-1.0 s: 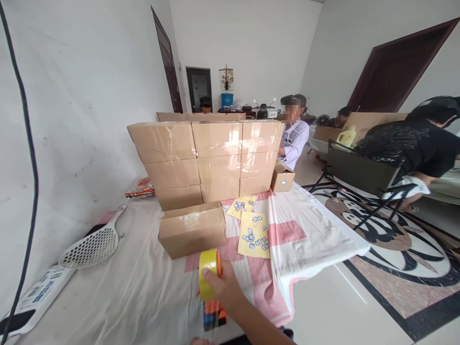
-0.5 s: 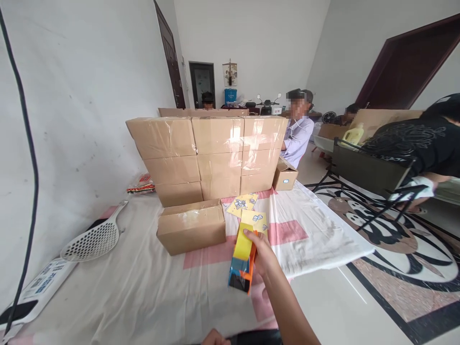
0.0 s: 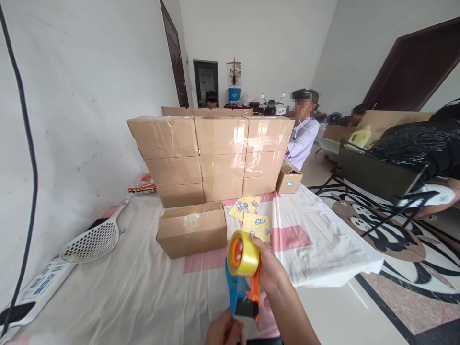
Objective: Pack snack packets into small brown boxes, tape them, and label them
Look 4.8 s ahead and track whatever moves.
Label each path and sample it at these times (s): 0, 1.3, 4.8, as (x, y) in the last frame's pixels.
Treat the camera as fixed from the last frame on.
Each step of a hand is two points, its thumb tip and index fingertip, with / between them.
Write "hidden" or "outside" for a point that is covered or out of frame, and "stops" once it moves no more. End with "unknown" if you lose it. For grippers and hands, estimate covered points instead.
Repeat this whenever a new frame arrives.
orange and blue tape dispenser with yellow roll: (243, 273) (279, 242) (220, 263)
strip of clear tape: hidden (255, 302) (195, 343)
left hand: (243, 310)/(239, 326) (245, 318)/(246, 343) outside
right hand: (248, 232)/(244, 237) (291, 218)/(287, 221) (223, 237)/(220, 244)

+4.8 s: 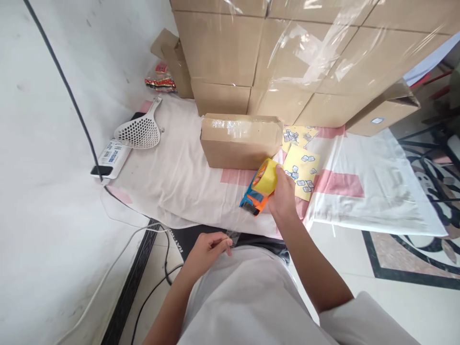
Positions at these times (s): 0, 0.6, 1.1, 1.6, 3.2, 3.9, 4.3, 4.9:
orange and blue tape dispenser with yellow roll: (260, 187) (257, 188) (246, 201) (275, 185) (167, 120) stops
strip of clear tape: (236, 233) (241, 227) (240, 222) (214, 238) (151, 208) (182, 152) hidden hidden
left hand: (231, 240)/(230, 254) (237, 239)/(236, 253) (235, 221)/(235, 230) (212, 241)/(214, 251) (151, 203)/(160, 216) (192, 157)/(197, 175) (157, 160)/(162, 171) (235, 147)/(243, 140)
right hand: (276, 165)/(268, 171) (254, 184)/(255, 183) (254, 182)/(252, 190) (285, 164)/(268, 172) (72, 52)/(89, 67) (179, 145)/(176, 145) unknown

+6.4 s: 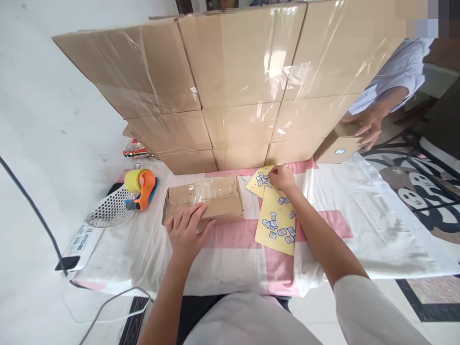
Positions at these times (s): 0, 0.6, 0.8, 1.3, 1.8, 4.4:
small taped brown box: (203, 201) (204, 202) (205, 203) (205, 205) (205, 208) (362, 166)
small blue and white label sticker: (270, 175) (275, 175) (273, 177) (283, 173) (271, 182) hidden
left hand: (211, 217)/(206, 206) (210, 218)/(205, 207) (208, 220)/(204, 208) (208, 222)/(204, 211) (207, 224)/(204, 215) (213, 243)/(216, 232)
right hand: (270, 173)/(271, 175) (271, 175)/(278, 175) (275, 172)/(282, 174) (278, 175)/(285, 176) (268, 183)/(268, 183) (347, 186)/(390, 177)

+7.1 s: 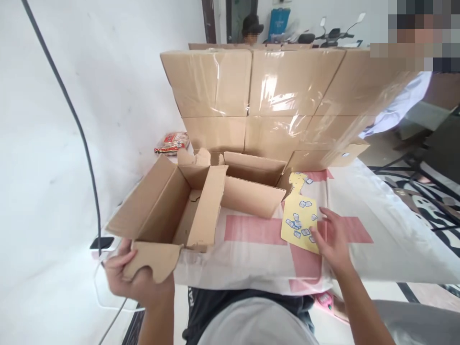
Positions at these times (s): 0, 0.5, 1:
open brown box with notched flaps: (172, 213) (171, 232) (170, 251)
right hand: (310, 225)/(320, 207) (265, 202)/(292, 163) unknown

